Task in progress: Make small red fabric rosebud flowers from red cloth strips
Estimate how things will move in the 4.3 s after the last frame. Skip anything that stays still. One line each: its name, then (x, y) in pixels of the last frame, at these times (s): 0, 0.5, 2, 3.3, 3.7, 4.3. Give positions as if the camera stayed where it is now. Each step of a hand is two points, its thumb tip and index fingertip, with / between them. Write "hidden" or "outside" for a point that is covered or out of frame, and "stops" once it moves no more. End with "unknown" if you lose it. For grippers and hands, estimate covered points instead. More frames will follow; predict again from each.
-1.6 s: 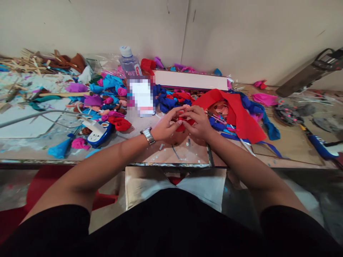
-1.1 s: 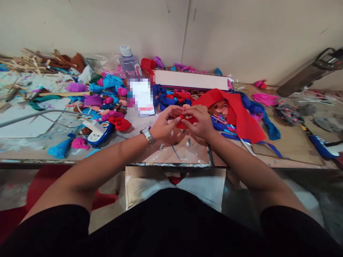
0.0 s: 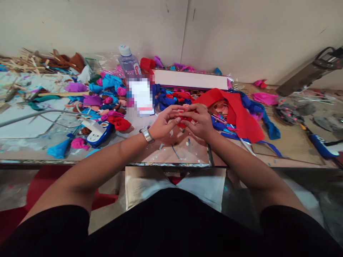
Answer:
right hand: (180, 121)/(179, 115) (180, 123)/(182, 116) (182, 120)/(186, 118) (180, 120)/(183, 114) (181, 119)/(184, 117) (184, 118)/(187, 118)

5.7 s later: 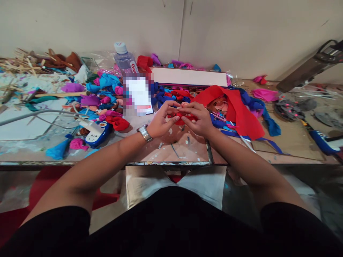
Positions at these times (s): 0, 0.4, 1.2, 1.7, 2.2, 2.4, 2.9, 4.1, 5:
right hand: (182, 117)/(179, 111) (181, 118)/(180, 112) (180, 120)/(178, 113) (182, 119)/(183, 110) (183, 116)/(184, 113) stops

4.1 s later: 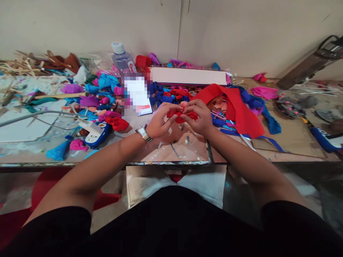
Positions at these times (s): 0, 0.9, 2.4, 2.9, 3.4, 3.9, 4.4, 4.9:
small red fabric piece: (180, 116) (181, 116) (182, 114) (182, 113) (181, 115) (180, 115) (179, 118) (184, 110)
left hand: (178, 116)/(181, 110) (179, 121)/(183, 107) (180, 120)/(181, 102) (177, 116)/(178, 105) (180, 117)/(179, 109) (179, 115)/(180, 110) (179, 114)/(176, 106) (180, 115)/(176, 112)
right hand: (181, 117)/(184, 115) (181, 116)/(183, 113) (179, 119)/(181, 111) (180, 118)/(182, 111) (181, 116)/(183, 114) (181, 115)/(183, 114) (182, 118)/(176, 111) (189, 105)/(185, 104)

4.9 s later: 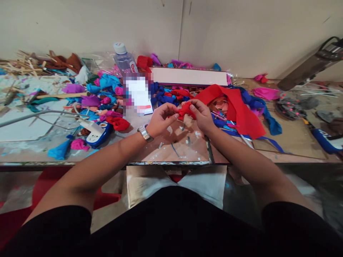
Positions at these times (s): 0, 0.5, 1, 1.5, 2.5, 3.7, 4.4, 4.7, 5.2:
left hand: (181, 115)/(177, 112) (181, 115)/(177, 113) (179, 113)/(176, 114) (179, 114)/(176, 115) (177, 111)/(173, 113) (173, 112)/(172, 114) (173, 113)/(171, 112) (175, 115)/(174, 111) (181, 118)/(181, 108)
right hand: (190, 106)/(186, 105) (189, 107)/(187, 106) (188, 108)/(188, 106) (187, 110)/(188, 106) (181, 118)/(184, 110) (182, 120)/(181, 112) (185, 115)/(184, 107) (185, 114)/(185, 106) (180, 118)/(180, 110)

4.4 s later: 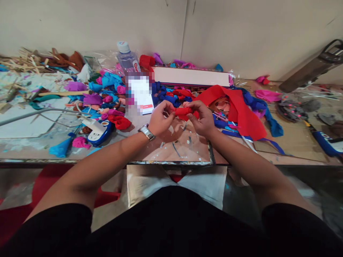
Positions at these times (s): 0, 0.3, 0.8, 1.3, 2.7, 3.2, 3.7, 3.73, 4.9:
left hand: (174, 113)/(173, 111) (177, 115)/(176, 111) (183, 118)/(183, 108) (186, 120)/(183, 109) (183, 117)/(181, 112) (179, 112)/(176, 111) (177, 114)/(174, 110) (177, 114)/(174, 110) (181, 119)/(179, 113)
right hand: (187, 115)/(186, 107) (187, 114)/(187, 106) (183, 118)/(182, 110) (184, 116)/(184, 110) (183, 116)/(185, 116) (185, 115)/(187, 113) (183, 116)/(187, 115) (183, 116)/(187, 116) (181, 118)/(186, 113)

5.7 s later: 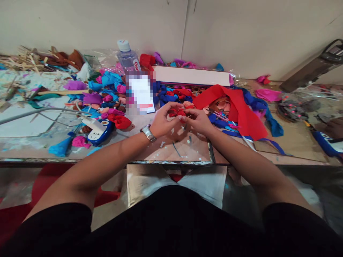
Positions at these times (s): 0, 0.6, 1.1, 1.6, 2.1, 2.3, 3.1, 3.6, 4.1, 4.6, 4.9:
small red fabric piece: (181, 114) (181, 114) (184, 116) (188, 124) (187, 123) (187, 121) (185, 119) (185, 119) (181, 116) (183, 116) (178, 113)
left hand: (183, 117)/(182, 107) (184, 116)/(184, 110) (187, 120)/(186, 114) (189, 128)/(193, 122) (188, 125)/(190, 120) (188, 123)/(189, 120) (185, 119)/(184, 117) (186, 119)/(185, 118) (183, 112)/(182, 114) (185, 116)/(183, 116) (180, 106)/(176, 112)
right hand: (180, 118)/(179, 118) (179, 119)/(183, 122) (178, 122)/(176, 119) (179, 131)/(176, 129) (180, 130)/(175, 127) (179, 125)/(175, 125) (179, 125)/(176, 131) (178, 127)/(178, 132) (180, 123)/(178, 132) (179, 124)/(178, 131) (187, 112)/(185, 115)

